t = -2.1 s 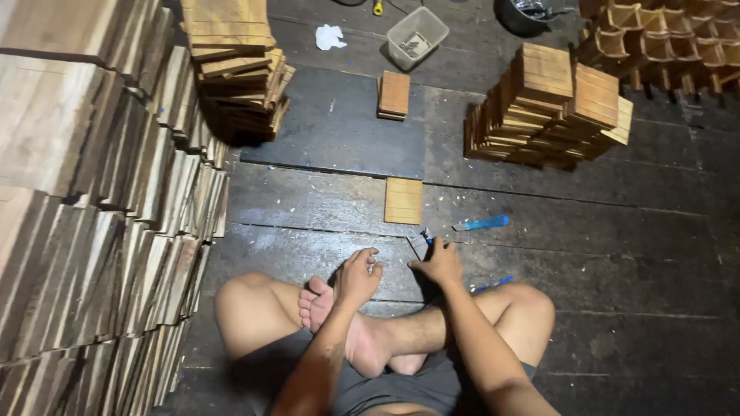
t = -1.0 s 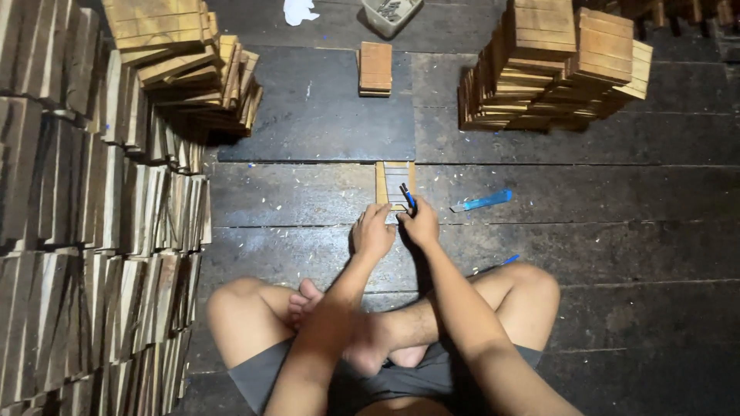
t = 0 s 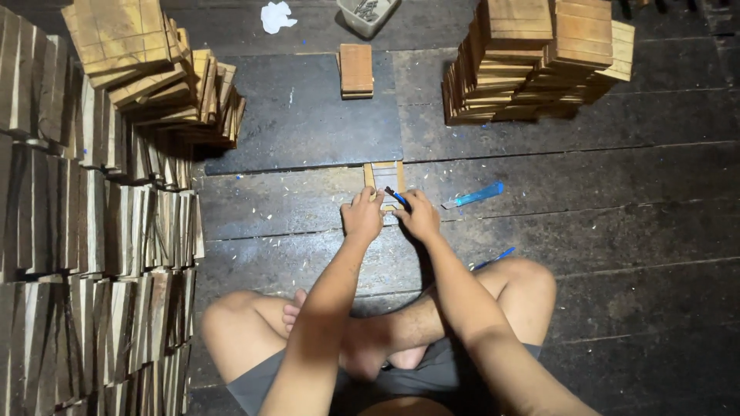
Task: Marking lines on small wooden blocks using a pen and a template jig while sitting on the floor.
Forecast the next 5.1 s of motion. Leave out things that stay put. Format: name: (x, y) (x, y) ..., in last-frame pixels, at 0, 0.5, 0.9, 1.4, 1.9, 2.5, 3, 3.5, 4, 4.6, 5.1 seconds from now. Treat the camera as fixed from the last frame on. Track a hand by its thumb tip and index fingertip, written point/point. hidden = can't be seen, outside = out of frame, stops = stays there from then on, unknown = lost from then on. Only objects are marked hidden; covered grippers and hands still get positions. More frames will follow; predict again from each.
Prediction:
blue pen: (398, 198) (397, 198) (411, 189) (432, 182) (407, 183) (410, 210) (409, 175) (416, 220) (410, 188) (409, 177) (420, 193)
left hand: (384, 213)/(382, 194) (389, 207)/(382, 195) (387, 207)/(381, 192) (388, 205)/(386, 191) (388, 202)/(385, 191) (386, 198)/(384, 193) (387, 200)/(383, 192) stops
right hand: (394, 212)/(398, 197) (392, 211)/(397, 197) (408, 194)/(411, 193) (431, 180)/(430, 179) (403, 183)/(405, 180) (406, 209)/(408, 211) (403, 176)/(403, 173) (413, 220)/(413, 219) (403, 187)/(404, 186) (404, 176)/(404, 175) (415, 195)/(414, 193)

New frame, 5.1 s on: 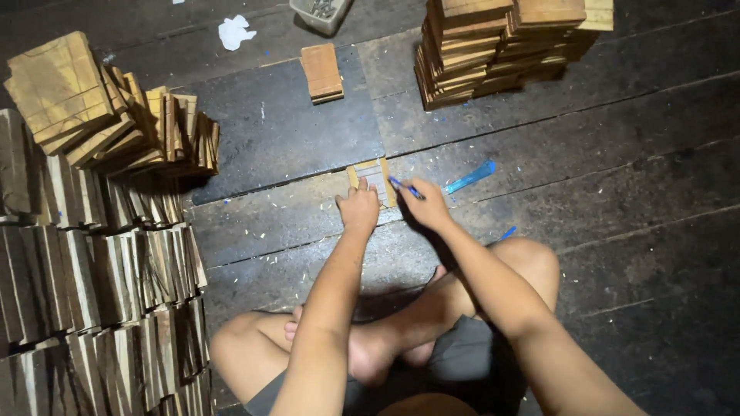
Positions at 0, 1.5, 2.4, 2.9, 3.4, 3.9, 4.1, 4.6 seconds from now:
blue pen: (406, 187) (391, 220) (393, 218) (387, 225) (387, 224) (388, 225) (385, 227) (391, 224)
right hand: (401, 190)/(400, 188) (385, 220)/(388, 222) (388, 220)/(391, 222) (383, 226)/(385, 226) (384, 226)/(385, 228) (385, 229)/(387, 232) (382, 231)/(383, 233) (390, 228)/(392, 229)

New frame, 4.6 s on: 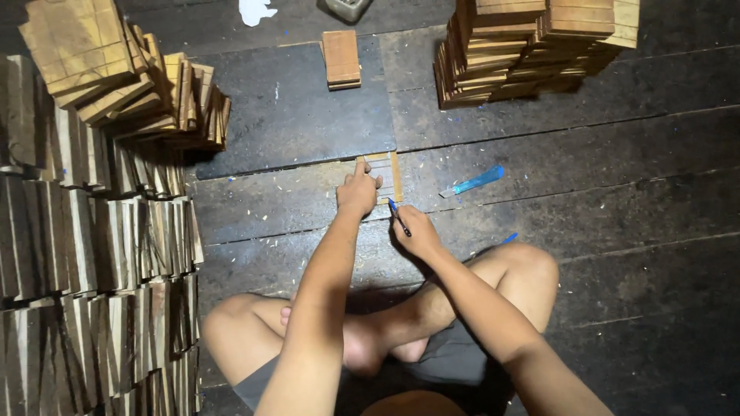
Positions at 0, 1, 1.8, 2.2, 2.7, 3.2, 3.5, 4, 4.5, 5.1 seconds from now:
grey template jig: (383, 178) (383, 178) (381, 177) (377, 181) (389, 177) (395, 186) (389, 174) (392, 171) stops
blue pen: (399, 217) (416, 222) (376, 155) (373, 166) (361, 137) (371, 172) (360, 131) (366, 167) (400, 141) (395, 146)
left hand: (381, 184)/(381, 186) (382, 185)/(386, 187) (405, 165)/(376, 165) (398, 168)/(369, 162) (401, 186)/(380, 174) (405, 184)/(396, 177) (405, 185)/(385, 174) (404, 184)/(386, 174) (420, 187)/(407, 180) (419, 186)/(406, 183)
right hand: (397, 221)/(399, 223) (410, 221)/(414, 223) (368, 167)/(371, 159) (368, 178)/(368, 171) (359, 149)/(361, 144) (368, 180)/(369, 175) (358, 139)/(359, 136) (362, 179)/(362, 175) (395, 141)/(402, 138) (393, 146)/(401, 144)

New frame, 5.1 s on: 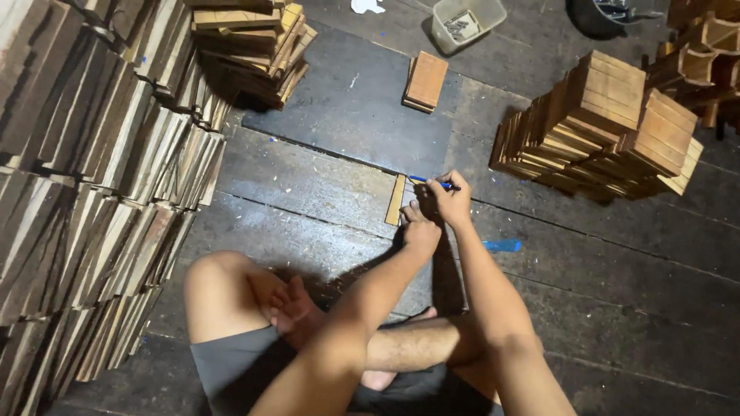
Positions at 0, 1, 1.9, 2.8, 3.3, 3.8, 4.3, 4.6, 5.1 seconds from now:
blue pen: (431, 181) (429, 190) (446, 171) (436, 183) (438, 157) (441, 157) (430, 185) (450, 164) (454, 207)
right hand: (430, 180)/(437, 182) (425, 189)/(435, 194) (439, 177)/(446, 175) (426, 178)/(435, 184) (432, 163)/(440, 160) (429, 163)/(433, 163) (422, 182)/(428, 184) (436, 171)/(441, 168) (441, 205)/(449, 204)

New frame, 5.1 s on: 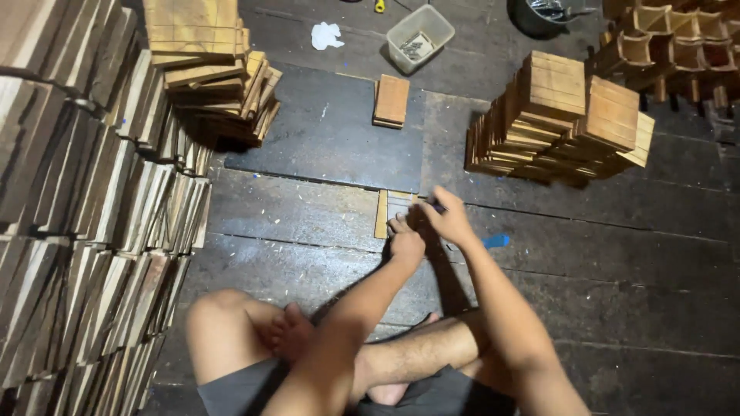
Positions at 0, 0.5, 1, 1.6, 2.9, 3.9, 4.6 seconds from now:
grey template jig: (399, 209) (427, 285) stops
blue pen: (435, 205) (480, 259) (469, 258) (464, 258) hidden hidden hidden
yellowish wooden block: (394, 214) (395, 216) (399, 229) (368, 255) (185, 29) stops
brown wooden block: (557, 83) (557, 83) (557, 83) (557, 83) (557, 83) (522, 139) (385, 214)
left hand: (415, 236)/(404, 222) (418, 246)/(404, 223) (401, 254)/(393, 225) (382, 287)/(348, 246) (266, 129)/(228, 98) (325, 262)/(315, 235) (330, 261)/(324, 237)
right hand: (423, 205)/(429, 203) (479, 250)/(484, 248) (467, 246)/(469, 242) (454, 252)/(455, 249) (525, 153)/(538, 145) (500, 165)/(551, 164) (353, 238)/(398, 223)

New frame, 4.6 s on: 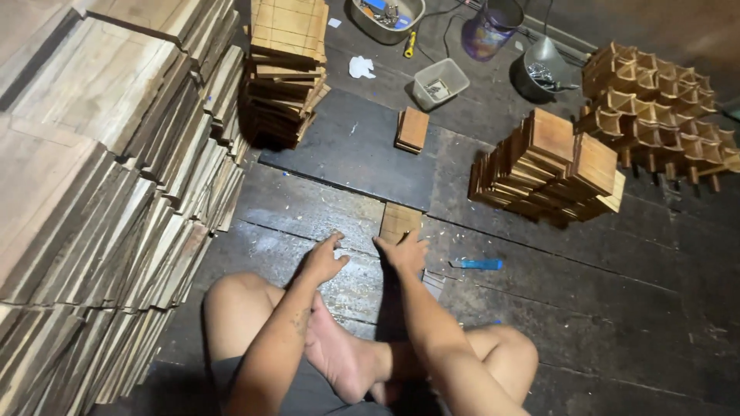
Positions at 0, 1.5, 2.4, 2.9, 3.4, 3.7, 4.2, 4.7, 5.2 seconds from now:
grey template jig: (432, 284) (401, 229) (405, 228) stops
blue pen: hidden (409, 247) (430, 250) (445, 243) (429, 227) (427, 232) (428, 257) (425, 245) (430, 236)
left hand: (349, 258)/(344, 238) (389, 250)/(390, 229) (394, 248)/(397, 233) (400, 245)/(400, 229) (399, 238)/(401, 231) (398, 234)/(400, 231) (399, 231)/(400, 233) (402, 234)/(402, 234) (401, 243)/(404, 230)
right hand: (373, 240)/(412, 233) (402, 254)/(408, 242) (424, 244)/(426, 251) (440, 235)/(437, 238) (424, 223)/(427, 226) (423, 227)/(426, 232) (424, 253)/(427, 258) (420, 240)/(425, 248) (425, 232)/(428, 237)

